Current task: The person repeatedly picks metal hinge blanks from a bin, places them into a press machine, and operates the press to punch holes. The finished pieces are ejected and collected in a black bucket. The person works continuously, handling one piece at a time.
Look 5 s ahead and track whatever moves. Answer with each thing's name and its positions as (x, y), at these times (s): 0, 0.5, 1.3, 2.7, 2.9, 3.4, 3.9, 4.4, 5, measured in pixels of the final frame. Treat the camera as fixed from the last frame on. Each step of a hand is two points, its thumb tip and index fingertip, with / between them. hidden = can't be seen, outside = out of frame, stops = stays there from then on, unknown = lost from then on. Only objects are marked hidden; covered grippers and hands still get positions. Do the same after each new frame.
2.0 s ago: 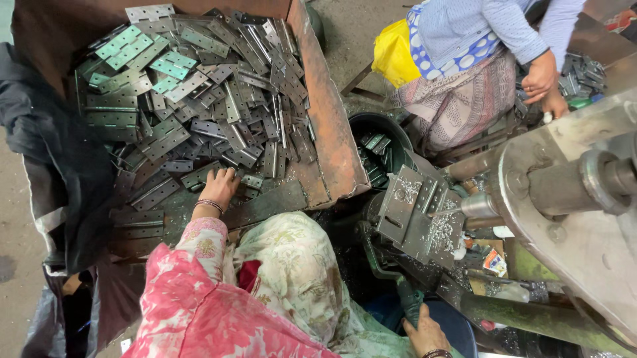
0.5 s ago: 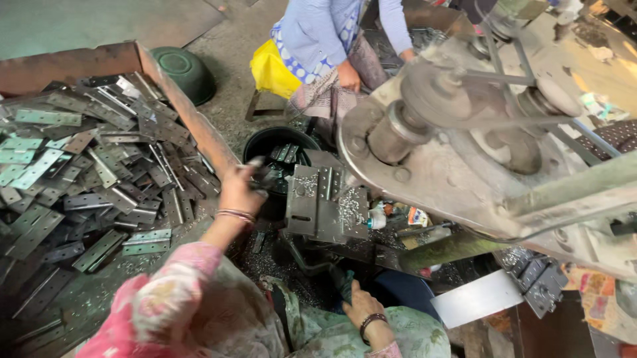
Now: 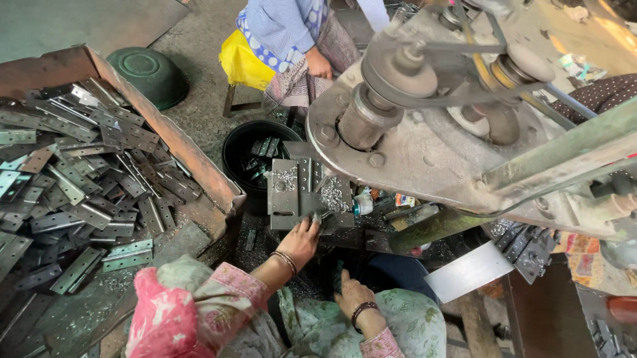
steel hinge: (311, 176) (310, 171) (311, 162) hidden hidden hidden hidden hidden hidden
steel hinge: (314, 206) (308, 202) (310, 195) (308, 176) (309, 170) (308, 172) (306, 213) (303, 215) (307, 208)
left hand: (314, 240)/(315, 224) (310, 238)/(309, 229) (304, 218)/(300, 212) (306, 206)/(302, 194) (306, 200)/(300, 188) (302, 189)/(301, 174) (299, 251)/(302, 237) (295, 228)/(295, 217) (281, 205)/(284, 183)
right hand: (336, 297)/(345, 272) (335, 292)/(344, 266) (329, 298)/(339, 274) (326, 297)/(333, 277) (328, 294)/(340, 273) (332, 291)/(341, 267) (332, 292)/(341, 270) (324, 281)/(338, 258) (325, 234)/(324, 216)

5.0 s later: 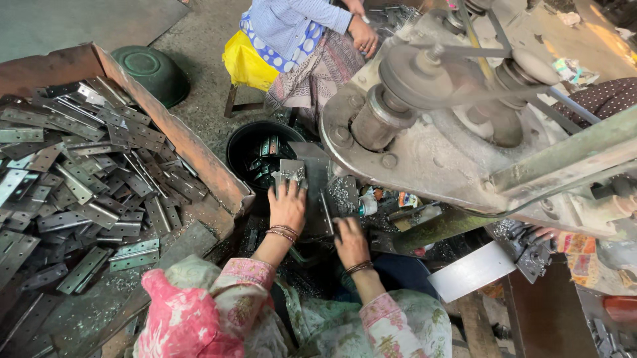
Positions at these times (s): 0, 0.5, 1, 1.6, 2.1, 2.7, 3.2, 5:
press lever with dark green grip: (345, 278) (345, 278) (351, 287) (354, 281) (353, 279) (351, 284) (347, 283) (338, 266)
steel hinge: (324, 212) (321, 205) (322, 196) (323, 187) (321, 179) (322, 179) (323, 174) hidden
left hand: (297, 210)/(300, 186) (320, 230)/(315, 221) (323, 224)/(316, 212) (319, 211)/(315, 201) (318, 204)/(314, 195) (324, 220)/(316, 207) (319, 207)/(316, 195) unknown
right hand: (342, 239)/(342, 220) (348, 289)/(354, 260) (351, 309)/(359, 281) (352, 308)/(357, 282) (351, 307)/(356, 279) (346, 308)/(353, 281) (353, 304)/(355, 279) (350, 295)/(352, 263)

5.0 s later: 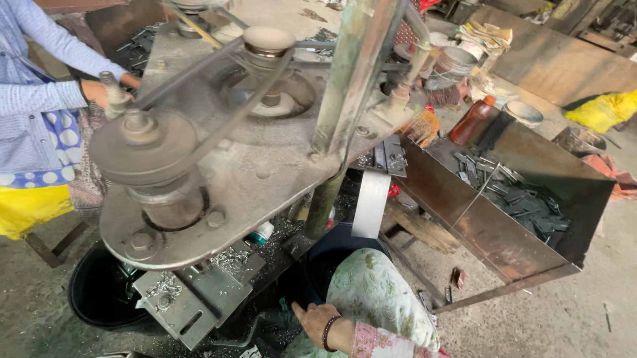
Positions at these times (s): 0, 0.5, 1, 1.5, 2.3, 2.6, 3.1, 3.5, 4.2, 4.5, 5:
press lever with dark green grip: (289, 314) (291, 314) (282, 318) (293, 312) (304, 303) (304, 302) (309, 310) stops
steel hinge: hidden hidden hidden hidden (226, 272) (217, 270) (206, 268) (205, 263) (204, 266) (201, 268) (199, 261)
right hand: (318, 331)/(296, 301) (317, 331)/(296, 300) (307, 332)/(291, 306) (315, 323)/(298, 299) (326, 313)/(305, 290) (323, 316)/(306, 292) (320, 319)/(306, 296) (323, 317)/(309, 296) (308, 324)/(305, 299) stops

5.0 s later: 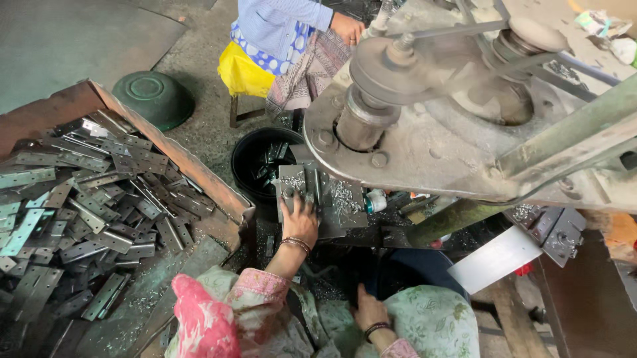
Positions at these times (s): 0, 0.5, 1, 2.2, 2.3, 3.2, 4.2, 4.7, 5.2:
press lever with dark green grip: (357, 288) (354, 288) (356, 288) (337, 284) (340, 285) (359, 287) (354, 290) (355, 288) (361, 282)
steel hinge: (317, 186) (317, 182) (320, 213) (326, 212) (321, 212) (320, 202) (318, 185) (318, 179) (318, 169)
left hand: (317, 217)/(312, 207) (315, 206)/(310, 194) (315, 245)/(312, 233) (302, 221)/(306, 202) (310, 224)/(312, 208) (317, 229)/(312, 220) (315, 212)/(310, 201) (314, 213)/(310, 203) (279, 202)/(275, 189)
right hand: (352, 307)/(361, 284) (348, 305)/(359, 283) (353, 312)/(361, 291) (339, 246)/(334, 230) (336, 253)/(332, 235) (351, 312)/(360, 285) (352, 304)/(363, 281) (349, 310)/(358, 284) (357, 296)/(365, 267)

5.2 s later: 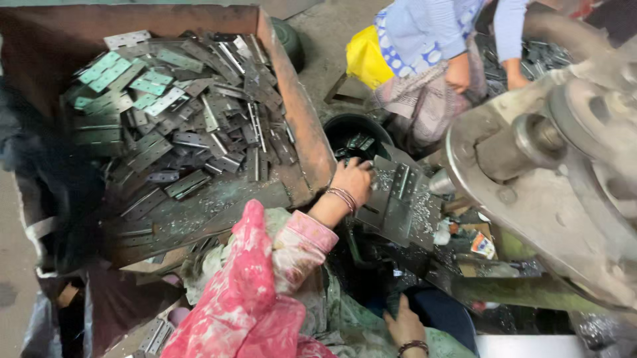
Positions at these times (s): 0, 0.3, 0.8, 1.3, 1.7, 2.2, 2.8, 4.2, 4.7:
press lever with dark green grip: (395, 301) (399, 282) (395, 275) (397, 277) (397, 278) (397, 278) (395, 278) hidden hidden
steel hinge: (187, 184) (187, 184) (184, 173) (216, 182) (217, 178) (219, 181) (215, 172) (392, 237) (397, 224)
shiny teal-tinted folded hinge: hidden hidden (199, 168) (234, 196) stops
left hand: (369, 188)/(370, 176) (251, 166)/(246, 163) (205, 185)/(202, 166) (221, 188)/(217, 175) (227, 184)/(228, 176) (225, 185)/(229, 175) (222, 180)/(223, 164) (387, 241)/(387, 224) (382, 228)/(383, 204)
right hand: (383, 311)/(402, 290) (391, 300)/(409, 279) (389, 297)/(382, 287) (391, 296)/(408, 275) (391, 299)/(410, 278) (392, 300)/(411, 281) (391, 301)/(410, 281) (396, 257)/(401, 246) (401, 265)/(410, 250)

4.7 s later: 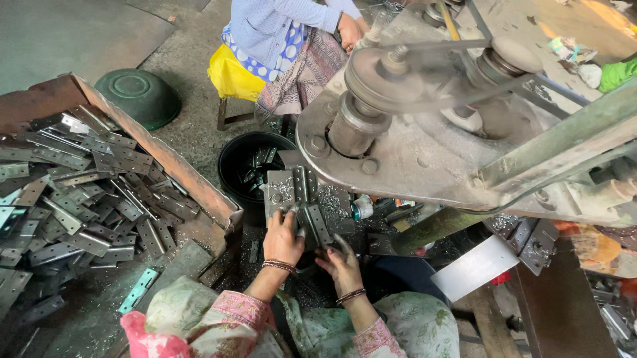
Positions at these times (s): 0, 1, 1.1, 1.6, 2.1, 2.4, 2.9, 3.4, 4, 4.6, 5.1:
steel hinge: (305, 184) (305, 176) (306, 175) (304, 167) hidden hidden hidden hidden hidden hidden hidden
steel hinge: (314, 225) (308, 211) (309, 211) (307, 201) (309, 203) (309, 202) (307, 191) (307, 193) (308, 188) stops
left hand: (302, 235)/(293, 213) (314, 237)/(307, 231) (313, 237)/(306, 228) (305, 224)/(303, 217) (306, 229)/(302, 223) (308, 228)/(302, 222) (305, 215)/(300, 208) (308, 226)/(301, 216) (308, 222)/(301, 213) (308, 220)/(301, 208) (306, 218)/(301, 204)
right hand: (334, 258)/(338, 240) (342, 311)/(353, 285) (341, 311)/(352, 286) (339, 312)/(350, 286) (339, 315)/(349, 290) (340, 313)/(352, 288) (340, 310)/(352, 285) (339, 316)/(348, 292) stops

